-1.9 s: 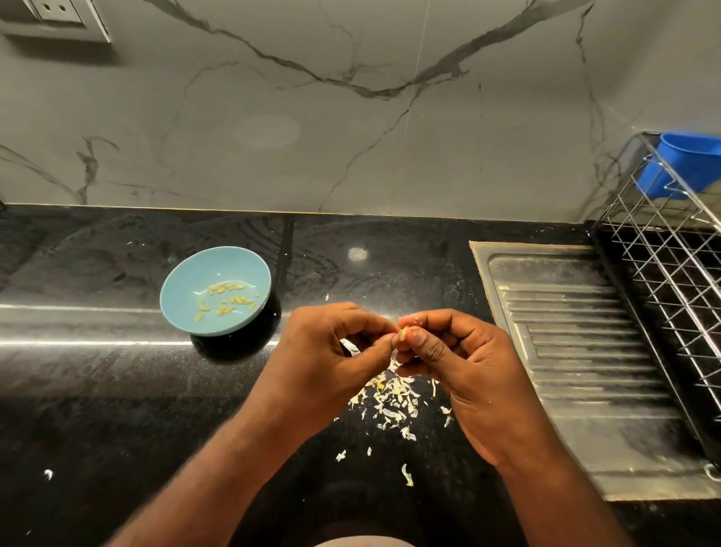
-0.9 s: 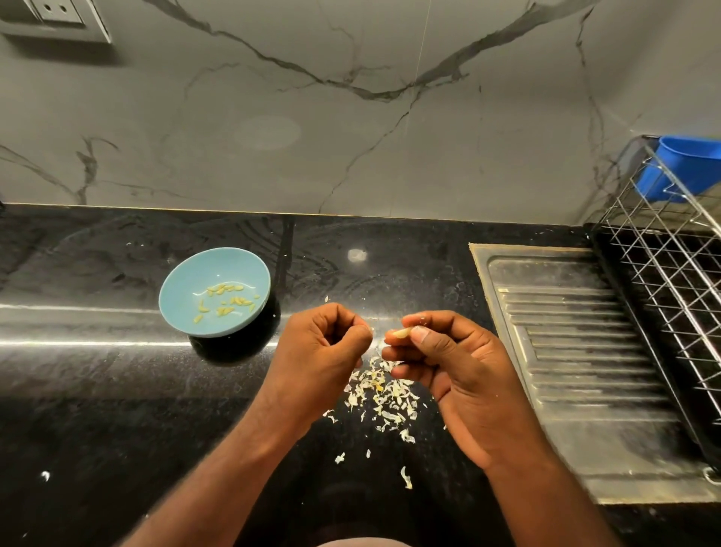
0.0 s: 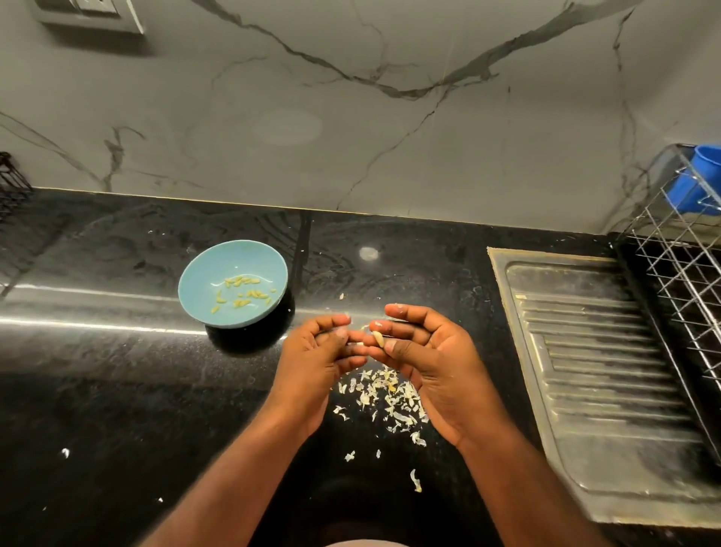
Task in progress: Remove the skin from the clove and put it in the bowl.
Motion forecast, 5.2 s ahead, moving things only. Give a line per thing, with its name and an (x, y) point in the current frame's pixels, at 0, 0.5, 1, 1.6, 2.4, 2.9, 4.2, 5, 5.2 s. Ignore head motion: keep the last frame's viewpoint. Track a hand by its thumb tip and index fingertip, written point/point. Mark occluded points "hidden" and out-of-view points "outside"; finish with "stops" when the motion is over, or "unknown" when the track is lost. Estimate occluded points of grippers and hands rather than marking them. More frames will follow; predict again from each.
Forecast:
light blue bowl: (233, 283) (233, 283) (233, 283) (233, 283) (233, 283) (236, 276) (301, 256) stops
pile of garlic skins: (386, 396) (386, 396) (386, 396) (386, 396) (386, 396) (386, 396) (386, 396) (386, 396) (382, 346)
left hand: (344, 332)/(350, 321) (321, 364)/(324, 362) (341, 310)/(373, 325) (381, 347)/(378, 345) (274, 352)/(275, 354) (213, 336)/(195, 300) (369, 361)/(370, 354) (359, 330)/(355, 305) (381, 379)/(385, 354)
right hand: (381, 343)/(385, 311) (260, 293)/(265, 275) (354, 353)/(343, 334) (428, 340)/(435, 338) (339, 334)/(330, 305) (286, 273)/(290, 284) (422, 355)/(402, 352) (365, 327)/(365, 332) (399, 360)/(394, 366)

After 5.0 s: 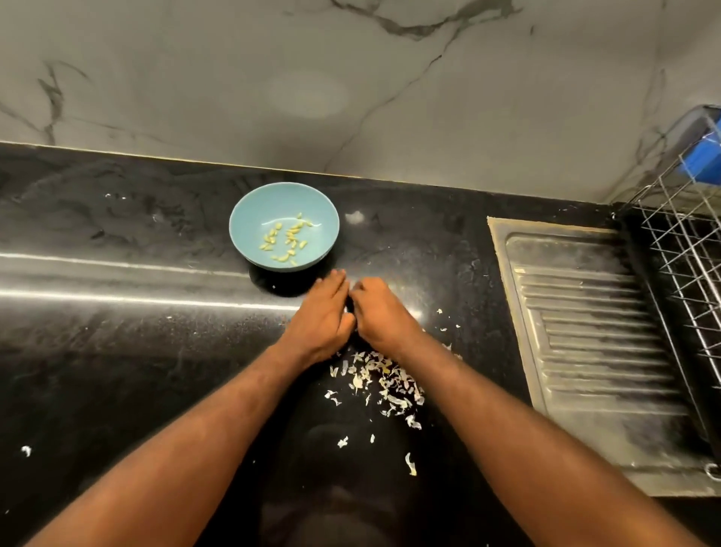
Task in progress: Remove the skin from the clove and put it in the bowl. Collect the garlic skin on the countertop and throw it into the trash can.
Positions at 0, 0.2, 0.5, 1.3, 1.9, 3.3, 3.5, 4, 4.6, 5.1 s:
pile of garlic skins: (382, 380) (386, 371) (391, 375) (389, 385) (361, 383) (395, 385) (364, 381) hidden hidden (353, 369)
left hand: (350, 311)/(344, 281) (375, 364)/(377, 334) (382, 359)/(375, 324) (282, 391)/(274, 355) (212, 414)/(222, 402) (364, 358)/(354, 326) (346, 357)/(341, 327) (353, 357)/(356, 332) (376, 348)/(408, 350) (361, 353)/(371, 348)
right hand: (356, 305)/(356, 310) (394, 341)/(388, 346) (408, 346)/(403, 336) (425, 368)/(420, 348) (374, 393)/(371, 374) (377, 391)/(427, 350) (333, 402)/(376, 345) (360, 363)/(377, 379) (355, 348)/(361, 373) (375, 352)/(371, 346)

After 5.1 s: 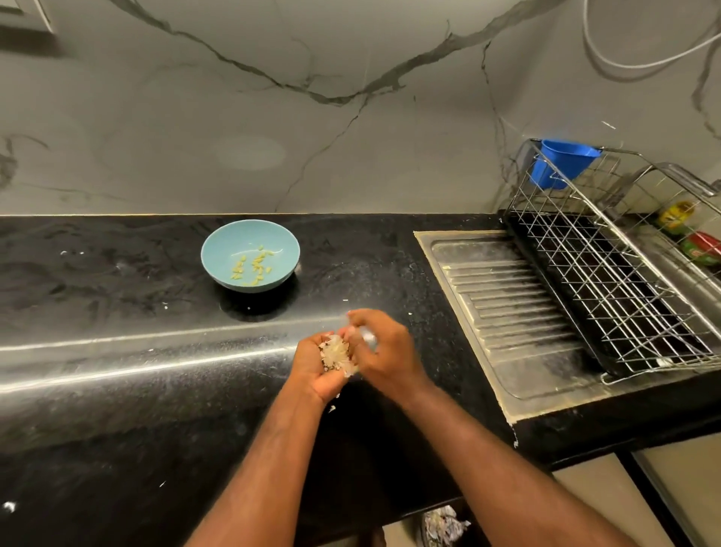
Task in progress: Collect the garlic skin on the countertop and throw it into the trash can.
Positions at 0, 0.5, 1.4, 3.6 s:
pile of garlic skins: (336, 354) (288, 361) (323, 374) (454, 524)
left hand: (341, 338)/(349, 329) (290, 337)/(288, 337) (324, 349)/(326, 349) (452, 517)/(448, 520)
right hand: (354, 326)/(350, 324) (305, 378)/(328, 340) (394, 422)/(373, 408) (473, 543)/(478, 544)

